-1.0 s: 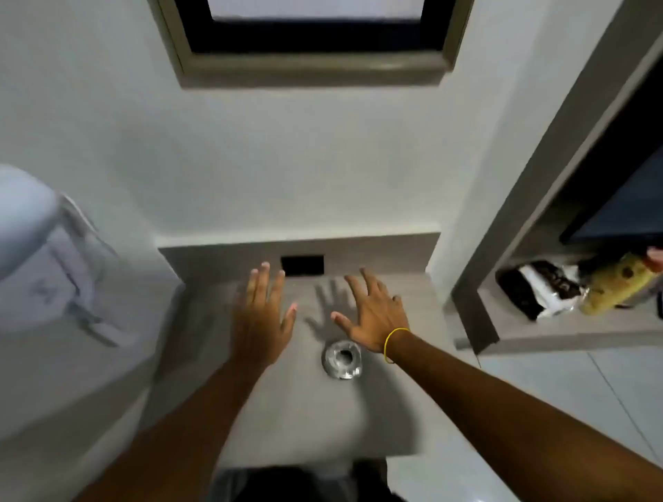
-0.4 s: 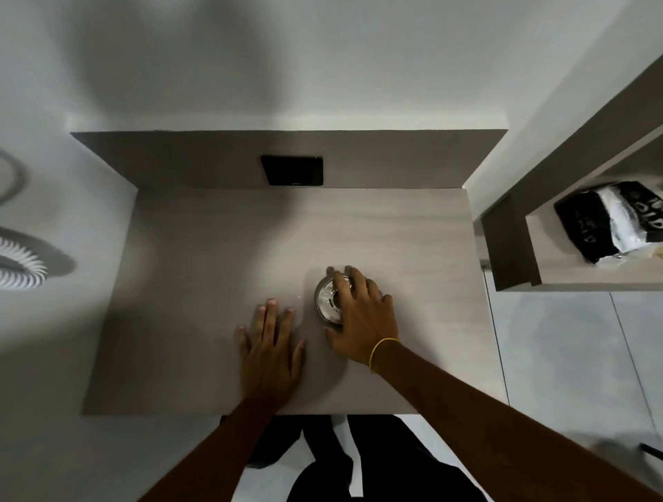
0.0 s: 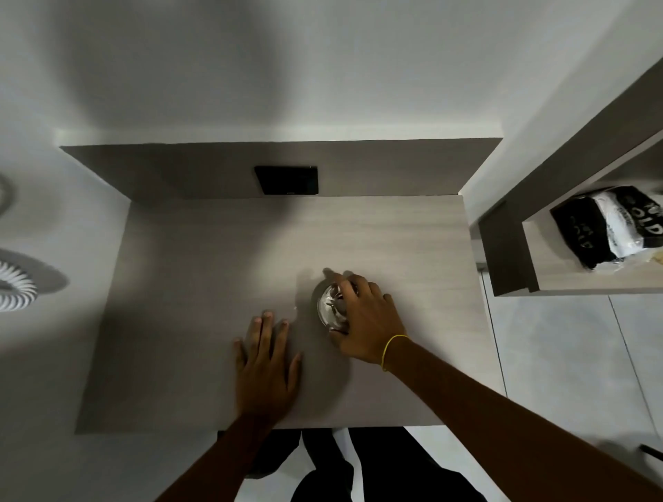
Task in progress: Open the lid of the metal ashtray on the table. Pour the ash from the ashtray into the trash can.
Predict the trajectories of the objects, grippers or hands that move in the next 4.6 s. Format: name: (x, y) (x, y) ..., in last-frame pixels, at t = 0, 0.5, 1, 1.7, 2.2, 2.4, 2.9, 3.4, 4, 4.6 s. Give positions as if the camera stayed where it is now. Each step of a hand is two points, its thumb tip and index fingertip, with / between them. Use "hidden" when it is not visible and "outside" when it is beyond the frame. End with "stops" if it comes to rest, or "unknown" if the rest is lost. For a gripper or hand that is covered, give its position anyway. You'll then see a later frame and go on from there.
metal ashtray lid with center hole: (338, 305) (334, 319) (344, 310) (398, 304) (405, 301) stops
round metal ashtray bowl: hidden hidden (332, 314) (332, 314) (338, 316) (339, 318) (267, 363) (231, 460) (243, 432) (247, 432)
left hand: (296, 355)/(281, 324) (296, 354)/(281, 324) (295, 354)/(281, 324) (293, 356)/(281, 324) (297, 356)/(282, 323) (298, 352)/(284, 323) (266, 417)/(253, 385) outside outside/(273, 492) outside/(275, 482)
right hand: (331, 337)/(334, 269) (334, 353)/(328, 288) (348, 344)/(345, 282) (393, 330)/(404, 281) (359, 305)/(355, 291) (353, 311)/(348, 297) (284, 360)/(274, 358) (242, 467)/(221, 446) (258, 428)/(238, 422) (258, 424)/(239, 421)

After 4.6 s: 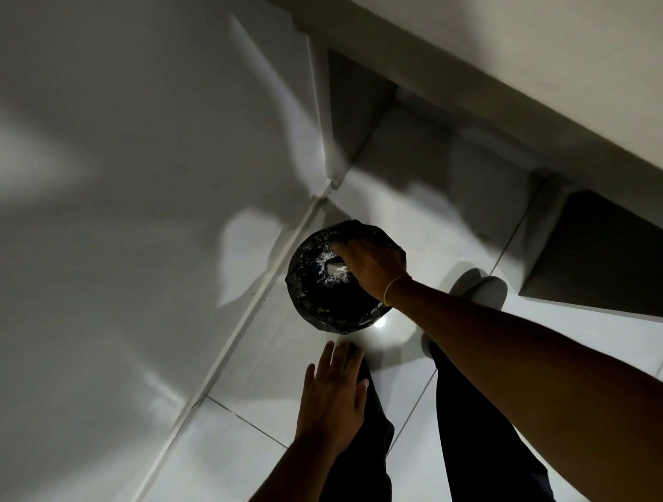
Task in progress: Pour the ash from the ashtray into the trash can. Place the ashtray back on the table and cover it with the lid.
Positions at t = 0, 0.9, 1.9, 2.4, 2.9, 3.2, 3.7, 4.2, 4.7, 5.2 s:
round metal ashtray bowl: (338, 268) (334, 270) (335, 269) (368, 291) outside hidden outside outside outside hidden
left hand: (364, 379)/(358, 346) (368, 381)/(360, 353) (373, 388)/(370, 360) (394, 385)/(384, 339) outside/(642, 273) outside outside outside outside outside
right hand: (364, 266)/(342, 246) (362, 272)/(335, 244) (355, 276)/(327, 257) (382, 314)/(389, 271) unknown

